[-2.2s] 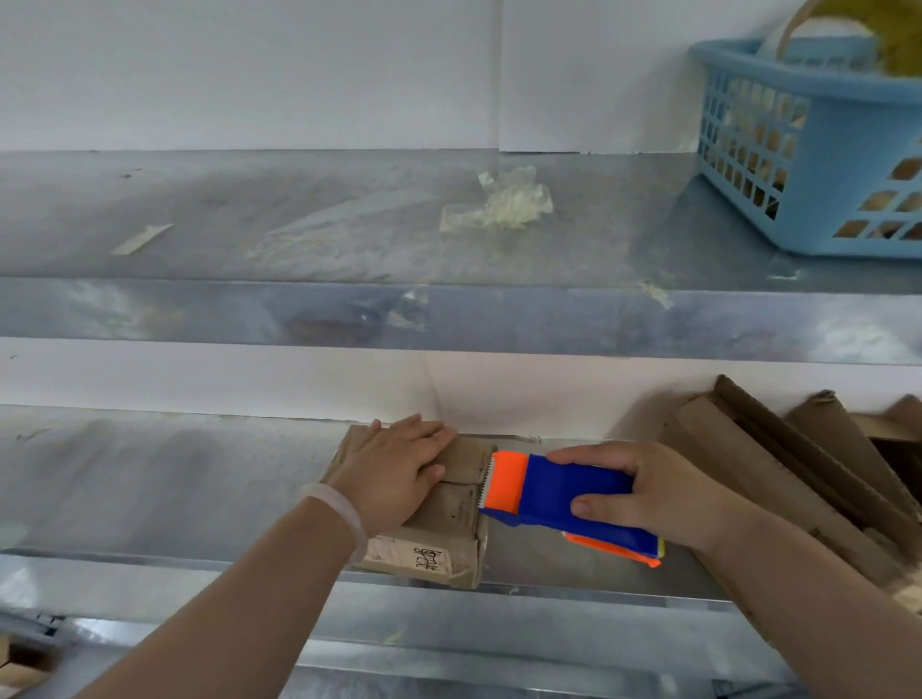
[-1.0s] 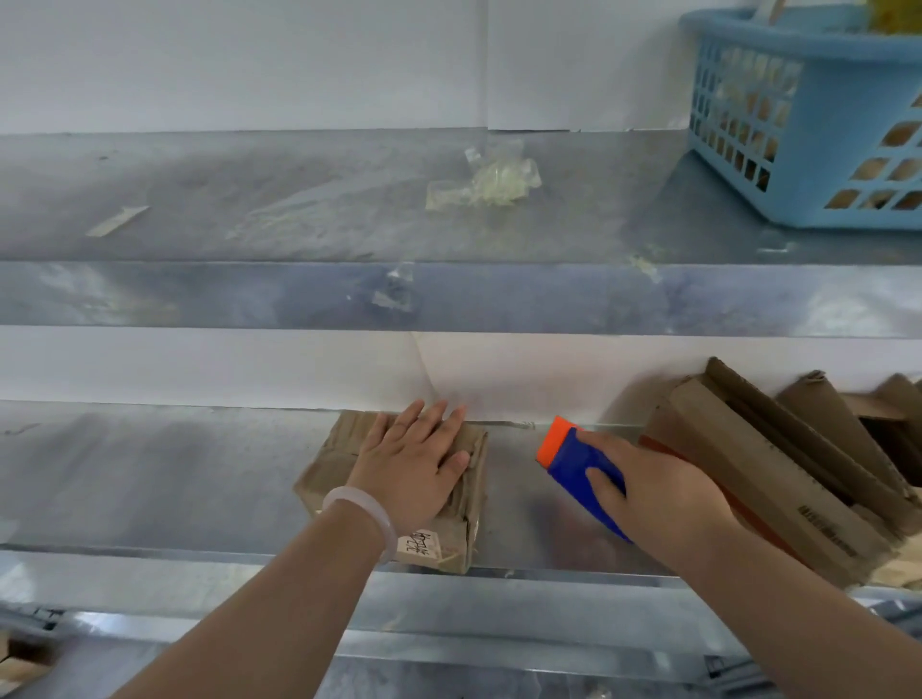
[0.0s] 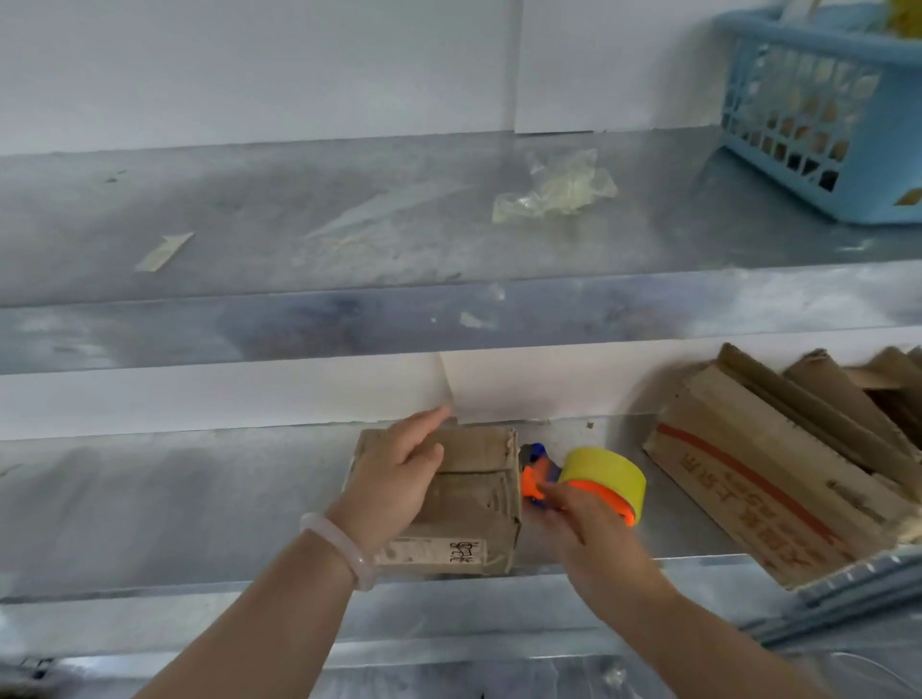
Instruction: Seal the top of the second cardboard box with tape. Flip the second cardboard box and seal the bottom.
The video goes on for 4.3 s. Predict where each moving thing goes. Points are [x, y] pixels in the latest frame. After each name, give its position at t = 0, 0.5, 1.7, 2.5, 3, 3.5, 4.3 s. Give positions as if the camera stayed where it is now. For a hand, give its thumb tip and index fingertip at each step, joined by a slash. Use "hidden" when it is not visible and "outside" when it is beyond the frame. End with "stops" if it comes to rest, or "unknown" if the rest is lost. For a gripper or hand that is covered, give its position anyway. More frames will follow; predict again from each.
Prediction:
small cardboard box with white label: [439, 499] [434, 498] [426, 494] [415, 496] [419, 485] [456, 482] [456, 482]
blue and orange tape dispenser: [583, 484] [552, 488] [552, 488] [552, 488] [552, 488] [570, 488] [656, 477]
left hand: [440, 440]/[450, 400] [380, 449]/[364, 418] [387, 508]/[404, 464] [352, 482]/[347, 427] [436, 542]/[390, 469] [589, 521]/[603, 495] [589, 476]/[622, 481]
right hand: [546, 501]/[528, 475] [488, 444]/[506, 432] [466, 519]/[470, 467] [483, 447]/[491, 410] [604, 464]/[606, 417] [599, 501]/[590, 472] [673, 483]/[615, 473]

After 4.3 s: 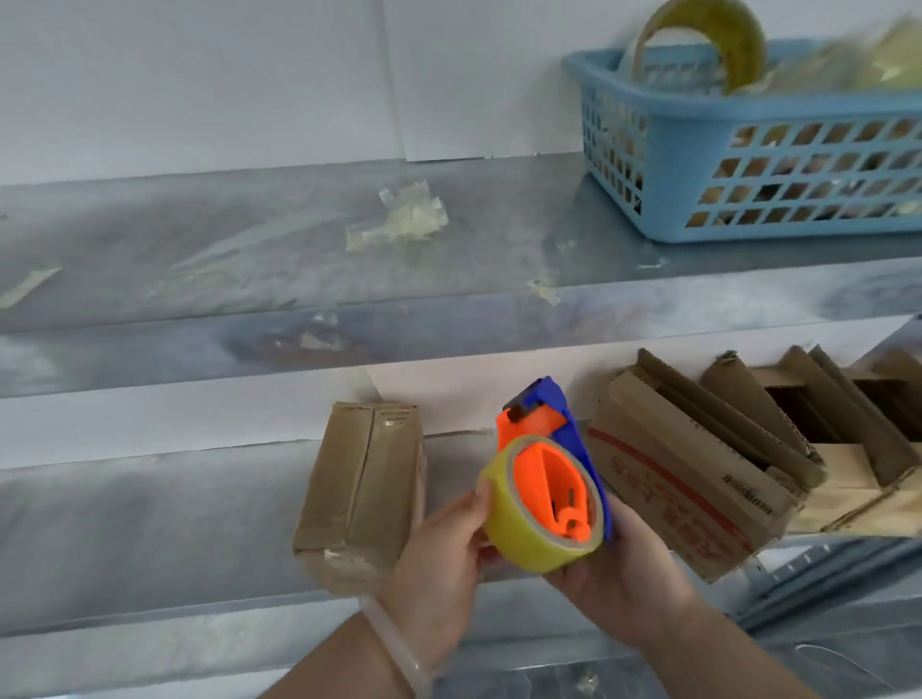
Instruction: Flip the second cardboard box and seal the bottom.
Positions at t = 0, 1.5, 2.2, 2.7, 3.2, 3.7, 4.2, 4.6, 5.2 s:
small cardboard box with white label: [363, 493] [363, 493] [363, 493] [363, 493] [363, 493] [363, 493] [363, 493] [363, 493] [382, 490]
blue and orange tape dispenser: [547, 480] [463, 518] [470, 548] [472, 554] [481, 558] [542, 524] [515, 525] [515, 521] [543, 510]
left hand: [490, 482]/[529, 485] [392, 476]/[417, 492] [365, 516]/[375, 532] [377, 511]/[411, 531] [363, 513]/[378, 531] [288, 535]/[302, 545] [315, 537]/[334, 548] [289, 521]/[306, 513] [413, 536]/[418, 503]
right hand: [576, 485]/[525, 479] [492, 521]/[474, 470] [501, 553]/[469, 512] [499, 559]/[467, 515] [514, 564]/[482, 523] [554, 534]/[531, 499] [529, 536]/[500, 498] [526, 518]/[498, 498] [561, 519]/[529, 494]

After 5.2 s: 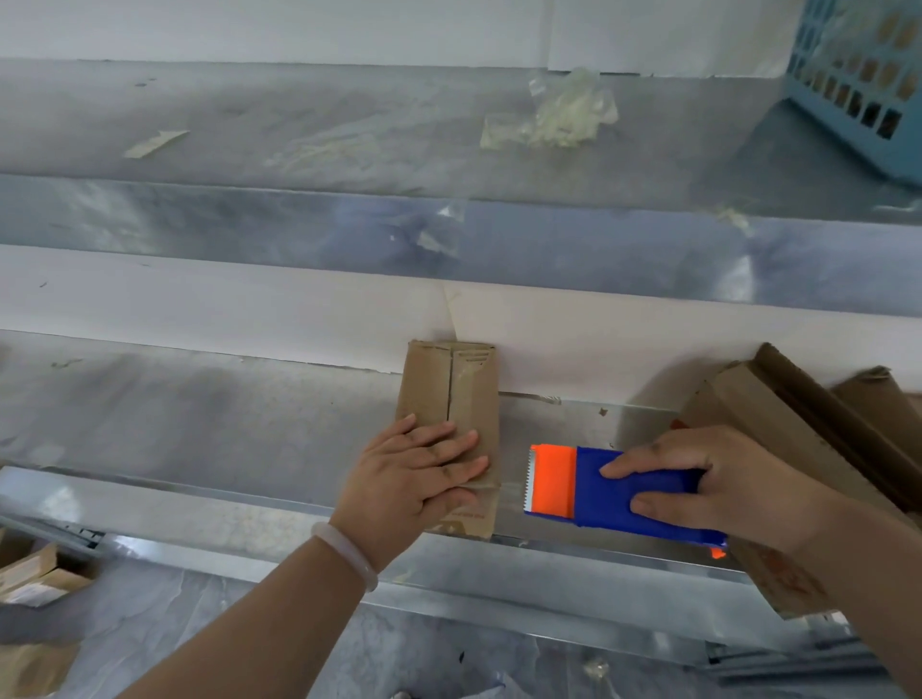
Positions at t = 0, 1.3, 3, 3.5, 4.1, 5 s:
small cardboard box with white label: [448, 432] [448, 432] [433, 421] [439, 424] stops
blue and orange tape dispenser: [625, 493] [612, 454] [571, 463] stops
left hand: [471, 485]/[482, 455] [476, 488]/[481, 460] [428, 436]/[394, 384] [411, 430]/[402, 396] [393, 453]/[387, 395] [386, 421]/[409, 397]
right hand: [643, 508]/[610, 473] [596, 486]/[582, 429] [459, 438]/[487, 411] [480, 442]/[476, 420] [475, 463]/[483, 426] [469, 441]/[475, 418]

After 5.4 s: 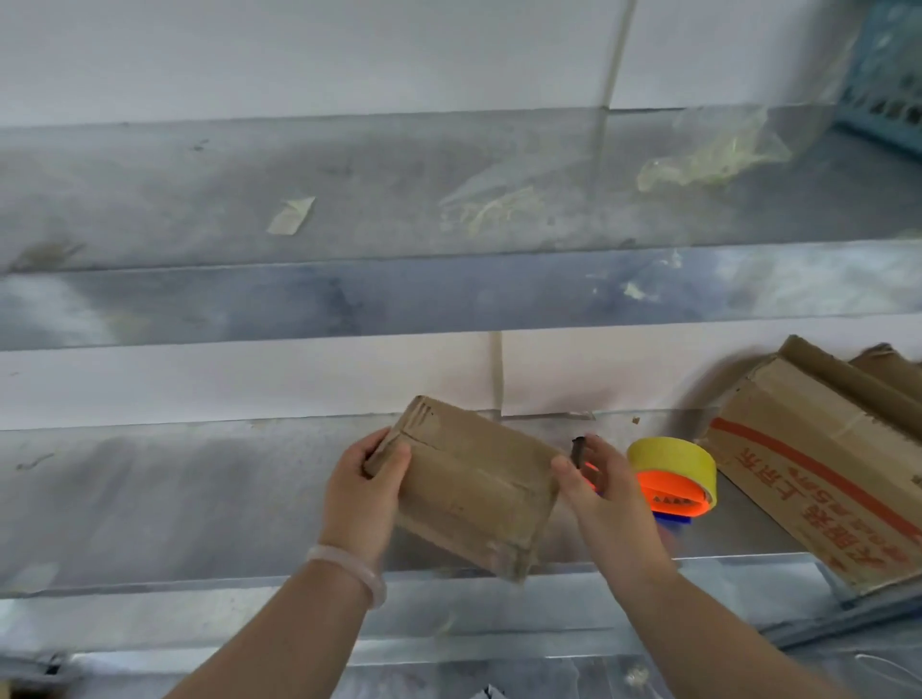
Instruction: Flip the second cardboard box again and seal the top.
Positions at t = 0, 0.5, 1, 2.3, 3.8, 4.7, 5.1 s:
small cardboard box with white label: [464, 484] [463, 486] [504, 477] [528, 475] stops
blue and orange tape dispenser: [657, 478] [657, 478] [657, 478] [698, 481] [739, 544] [767, 522] [699, 509]
left hand: [408, 440]/[403, 427] [423, 482]/[404, 433] [508, 527]/[452, 454] [697, 503]/[704, 501] [619, 492]/[628, 501] [419, 516]/[439, 520] [436, 519]/[456, 515]
right hand: [551, 459]/[567, 439] [534, 437]/[567, 410] [549, 440]/[544, 411] [759, 486]/[718, 483] [786, 584]/[716, 502] [811, 548]/[744, 490] [719, 530]/[681, 486]

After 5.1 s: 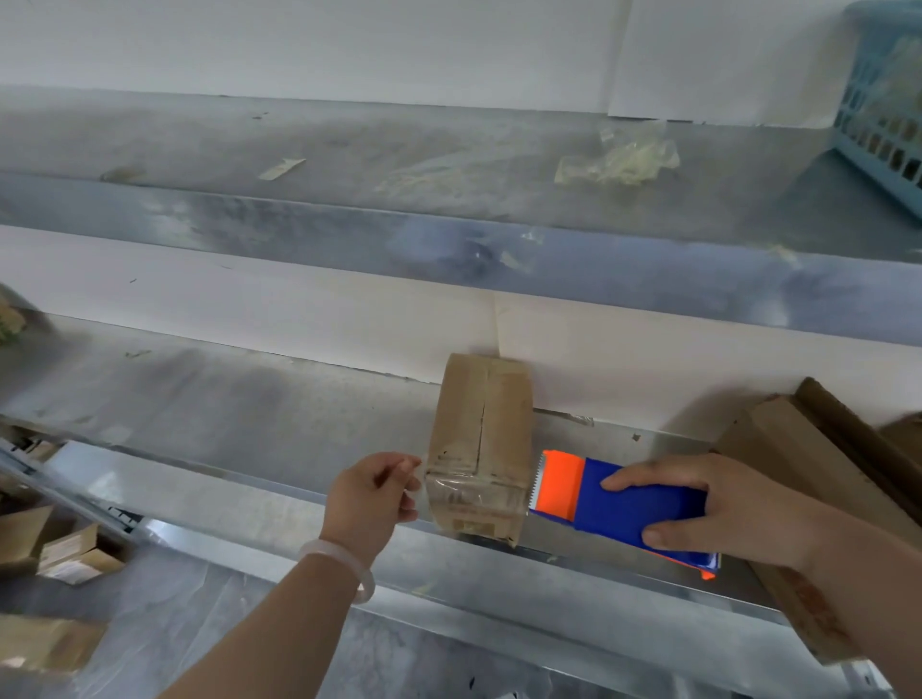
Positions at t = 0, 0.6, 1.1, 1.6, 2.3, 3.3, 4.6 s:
blue and orange tape dispenser: [624, 509] [620, 500] [671, 499] [614, 511] [649, 478] [634, 493] [634, 493]
left hand: [402, 466]/[418, 466] [430, 426]/[438, 407] [507, 482]/[515, 462] [507, 481]/[515, 460] [512, 481]/[515, 462] [502, 485]/[512, 459] [467, 445]/[450, 398]
right hand: [638, 534]/[609, 482] [631, 527]/[599, 470] [680, 529]/[645, 471] [600, 536]/[576, 483] [673, 550]/[628, 492] [542, 458]/[544, 434] [493, 453]/[510, 424]

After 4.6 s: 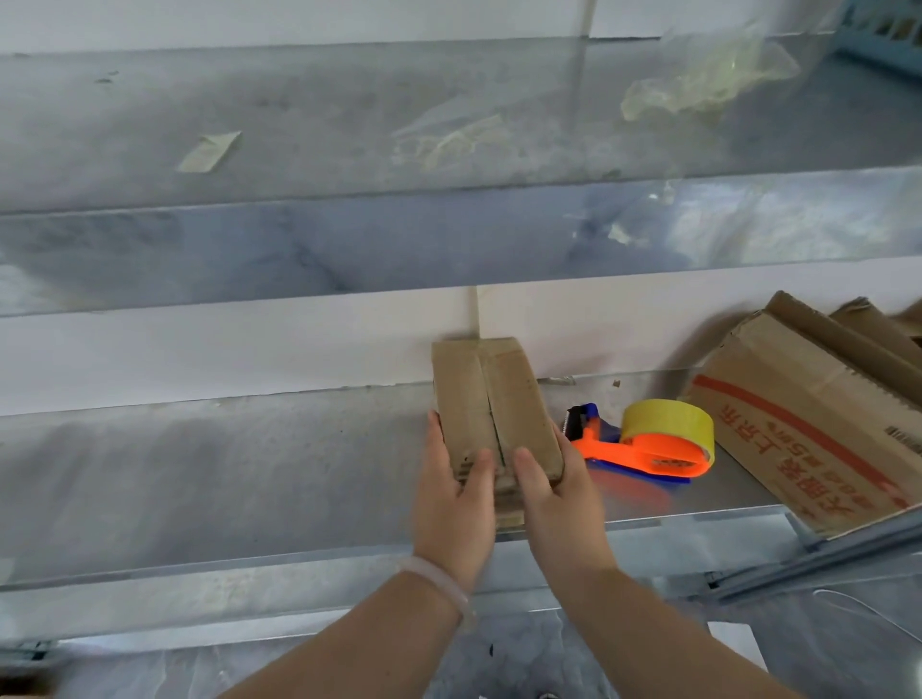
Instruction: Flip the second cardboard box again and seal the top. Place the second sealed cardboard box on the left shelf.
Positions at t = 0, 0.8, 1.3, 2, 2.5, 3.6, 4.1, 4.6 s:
small cardboard box with white label: [493, 429] [494, 433] [496, 439] [457, 475] [453, 474] [455, 465] [453, 465] [447, 475]
left hand: [485, 448]/[446, 401] [466, 442]/[439, 403] [450, 454]/[454, 412] [447, 472]/[454, 417] [419, 443]/[419, 401] [390, 414]/[374, 378] [348, 417]/[378, 402] [373, 456]/[360, 442]
right hand: [517, 449]/[523, 412] [541, 437]/[539, 408] [546, 442]/[528, 422] [473, 481]/[463, 417] [480, 450]/[482, 394] [514, 410]/[513, 378] [530, 408]/[536, 379] [531, 451]/[514, 417]

